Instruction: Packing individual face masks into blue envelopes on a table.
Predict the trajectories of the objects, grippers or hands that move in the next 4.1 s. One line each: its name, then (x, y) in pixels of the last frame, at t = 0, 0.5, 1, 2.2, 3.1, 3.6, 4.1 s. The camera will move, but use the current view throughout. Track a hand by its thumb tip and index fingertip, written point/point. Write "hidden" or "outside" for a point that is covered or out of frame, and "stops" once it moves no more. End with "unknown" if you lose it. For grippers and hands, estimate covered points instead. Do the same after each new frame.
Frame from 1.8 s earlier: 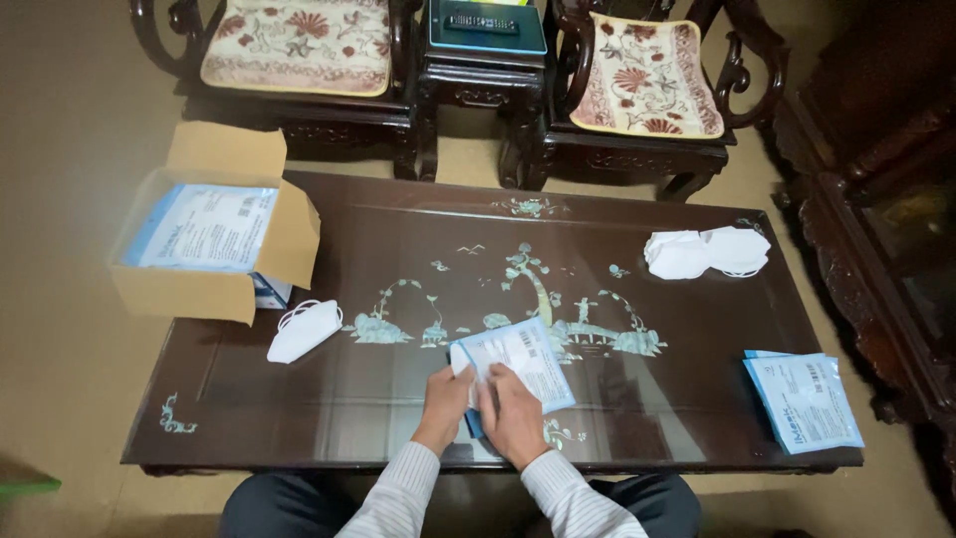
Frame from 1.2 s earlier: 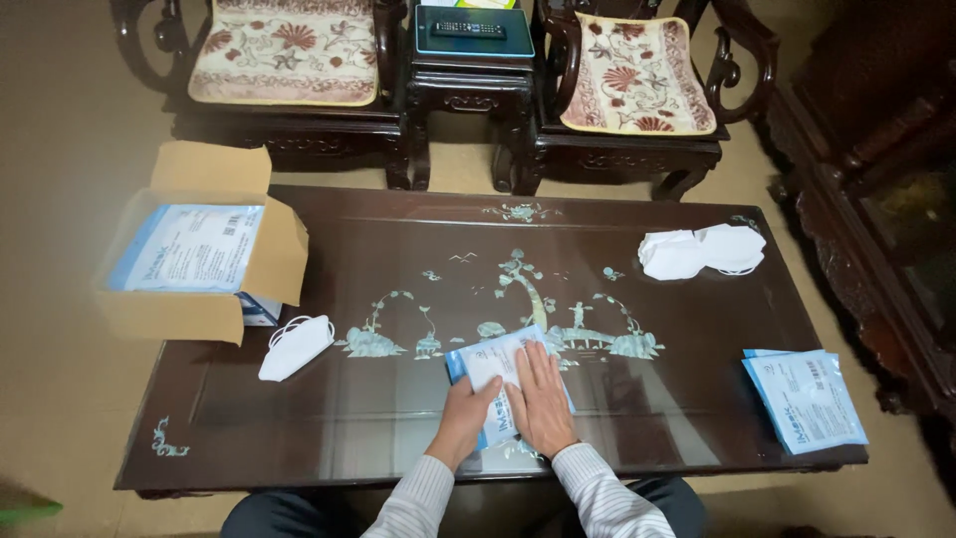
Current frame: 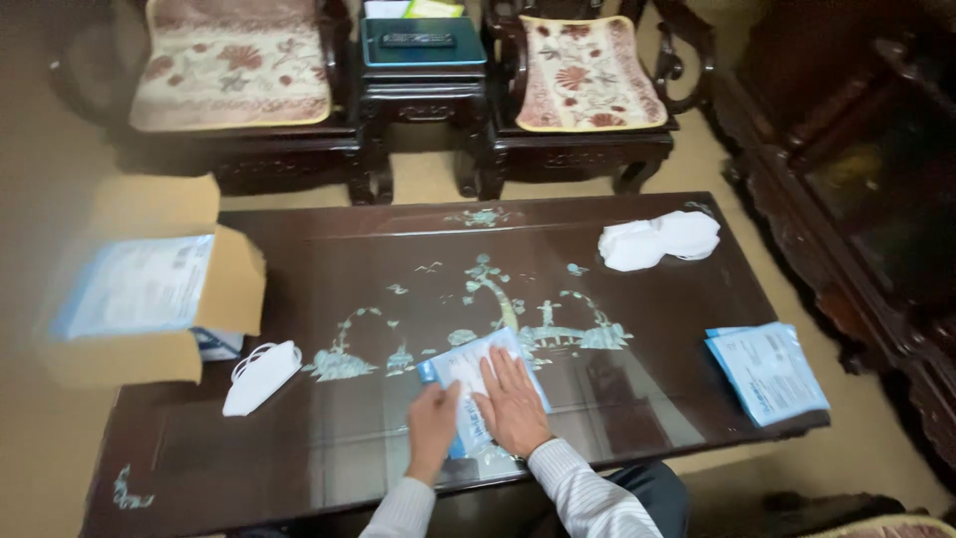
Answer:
blue mask envelope: (481, 389) (563, 361) (590, 360) (594, 357) (588, 362) stops
white face mask: (261, 380) (261, 380) (261, 380) (274, 371) (332, 386) (446, 375) (449, 373)
left hand: (453, 383)/(450, 401) (410, 393)/(406, 385) (399, 391)/(400, 385) (263, 400)/(242, 388) (310, 409)/(310, 399) (445, 389)/(446, 387) (444, 393)/(445, 388)
right hand: (474, 396)/(482, 359) (556, 362)/(565, 336) (587, 363)/(589, 339) (588, 360)/(594, 333) (570, 364)/(598, 329) (456, 383)/(453, 393) (456, 391)/(459, 398)

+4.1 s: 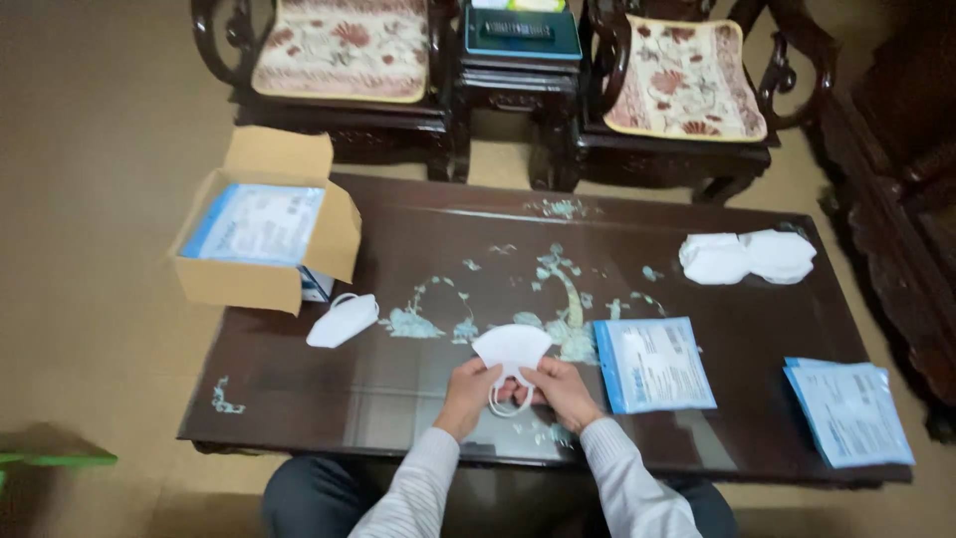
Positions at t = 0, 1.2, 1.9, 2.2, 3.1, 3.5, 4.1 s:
blue mask envelope: (653, 365) (656, 361) (564, 359) (543, 362) stops
white face mask: (511, 351) (507, 366) (524, 372) (502, 360) hidden hidden hidden
left hand: (504, 368)/(505, 365) (506, 354)/(504, 354) (523, 365)/(520, 366) (503, 358)/(504, 366) (525, 367)/(516, 378) (522, 361)/(521, 360) (517, 361)/(510, 374)
right hand: (517, 368)/(518, 375) (612, 369)/(630, 355) (545, 369)/(550, 373) (514, 374)/(523, 373) (539, 370)/(552, 334) stops

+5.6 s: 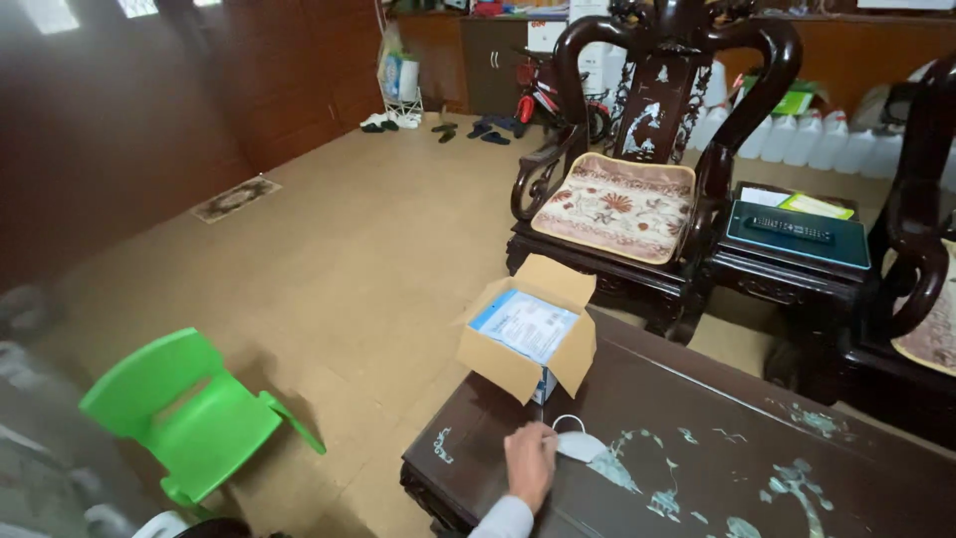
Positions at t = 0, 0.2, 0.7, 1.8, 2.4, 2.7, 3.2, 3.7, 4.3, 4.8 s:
white face mask: (575, 445) (658, 517) outside outside outside outside outside outside hidden hidden
left hand: (560, 443)/(556, 441) (634, 509)/(627, 500) outside outside outside outside outside (703, 522)/outside outside outside

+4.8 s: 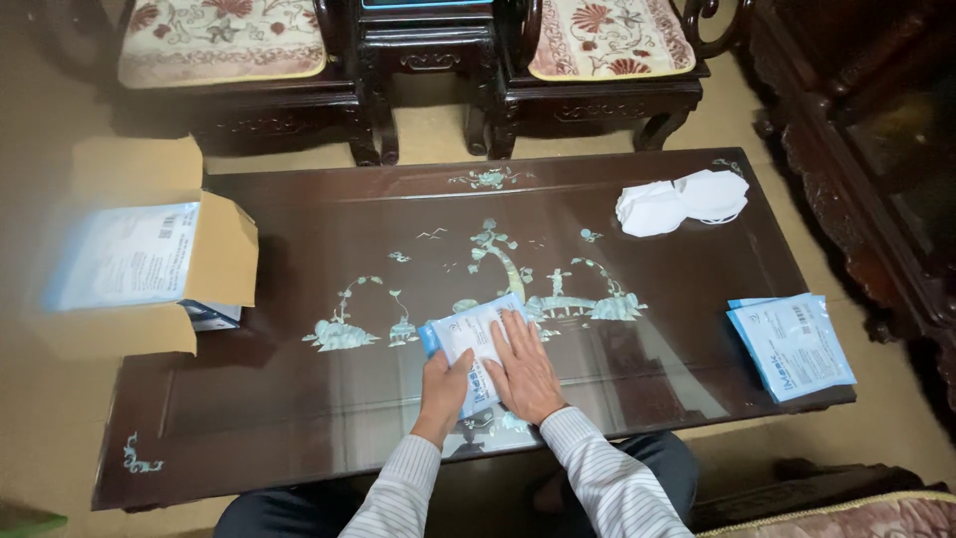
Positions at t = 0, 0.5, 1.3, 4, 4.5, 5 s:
blue mask envelope: (481, 354) (483, 348) (114, 250) stops
stack of white face masks: (648, 209) (648, 209) (648, 209) (613, 234) (531, 285) (422, 353)
left hand: (481, 346)/(471, 345) (461, 360)/(420, 345) (57, 261)/(17, 236) unknown

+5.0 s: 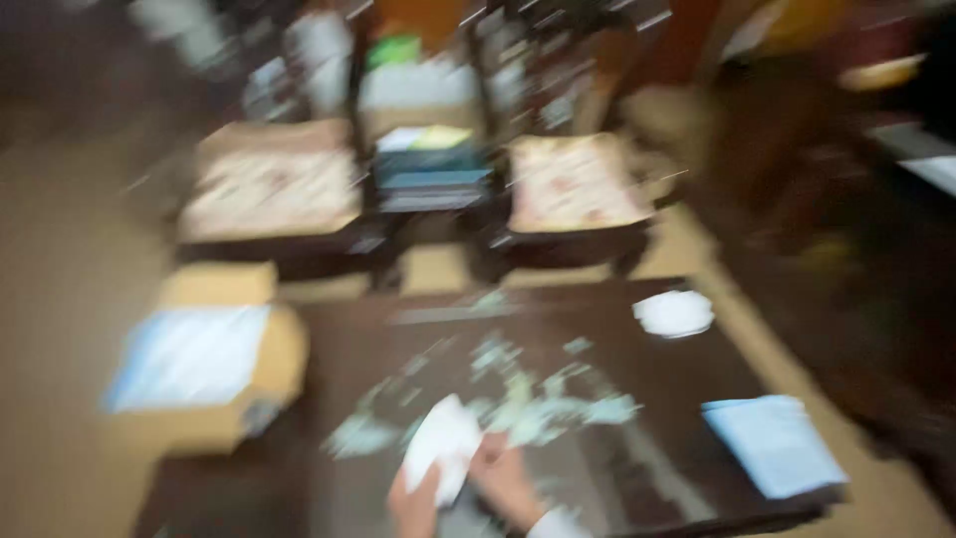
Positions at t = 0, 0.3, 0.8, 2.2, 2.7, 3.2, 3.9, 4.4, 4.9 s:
stack of white face masks: (442, 447) (311, 431) (295, 439) (285, 444) stops
white face mask: hidden hidden hidden (444, 446) (460, 437) (468, 459) stops
blue mask envelope: (775, 445) (775, 445) (775, 445) (775, 445) (775, 445) (775, 445) (769, 428) (762, 405) (582, 414)
left hand: (426, 462)/(420, 449) (308, 442)/(297, 444) (291, 454)/(254, 438) (419, 451)/(415, 471) (455, 448)/(453, 452) (457, 462)/(455, 455) (456, 456)/(454, 452) stops
right hand: (472, 447)/(488, 451) (530, 455)/(550, 424) (530, 456)/(549, 428) (472, 444)/(474, 451) (472, 449)/(471, 451) (482, 449)/(478, 447) (720, 450)/(742, 436) (743, 427)/(743, 424) (551, 435)/(561, 419)

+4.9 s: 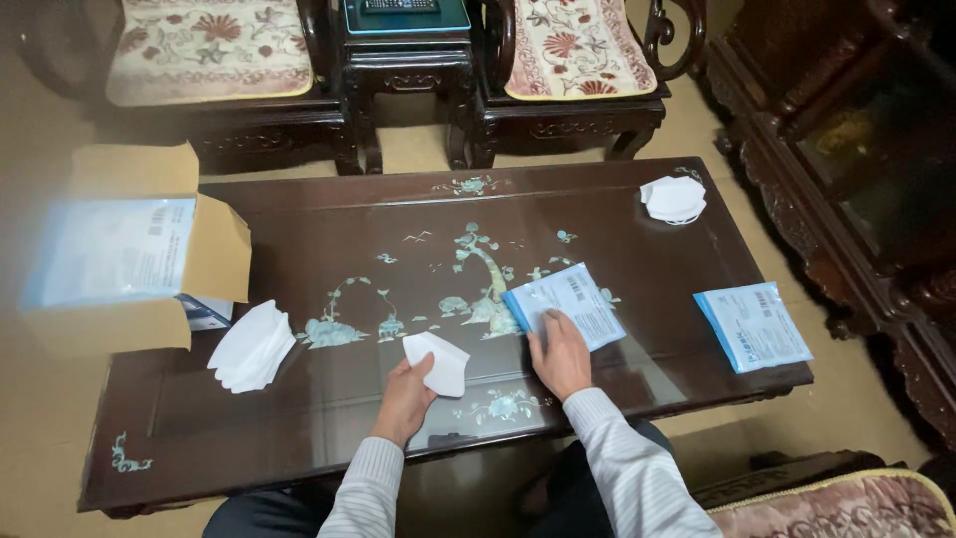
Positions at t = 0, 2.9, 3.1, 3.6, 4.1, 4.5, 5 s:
blue mask envelope: (565, 314) (495, 338) (493, 350) (570, 325) (590, 323) stops
white face mask: hidden hidden hidden hidden (249, 339) (245, 336) (434, 340)
left hand: (435, 353)/(434, 351) (505, 361)/(511, 345) (464, 350)/(443, 370) (421, 358)/(421, 354) (234, 348)/(207, 344) (235, 355)/(203, 335) (428, 347)/(422, 352)
right hand: (530, 336)/(542, 319) (514, 326)/(519, 301) (475, 357)/(479, 328) (545, 331)/(556, 307) (567, 329)/(573, 305) (562, 331)/(577, 304) (442, 349)/(444, 348)

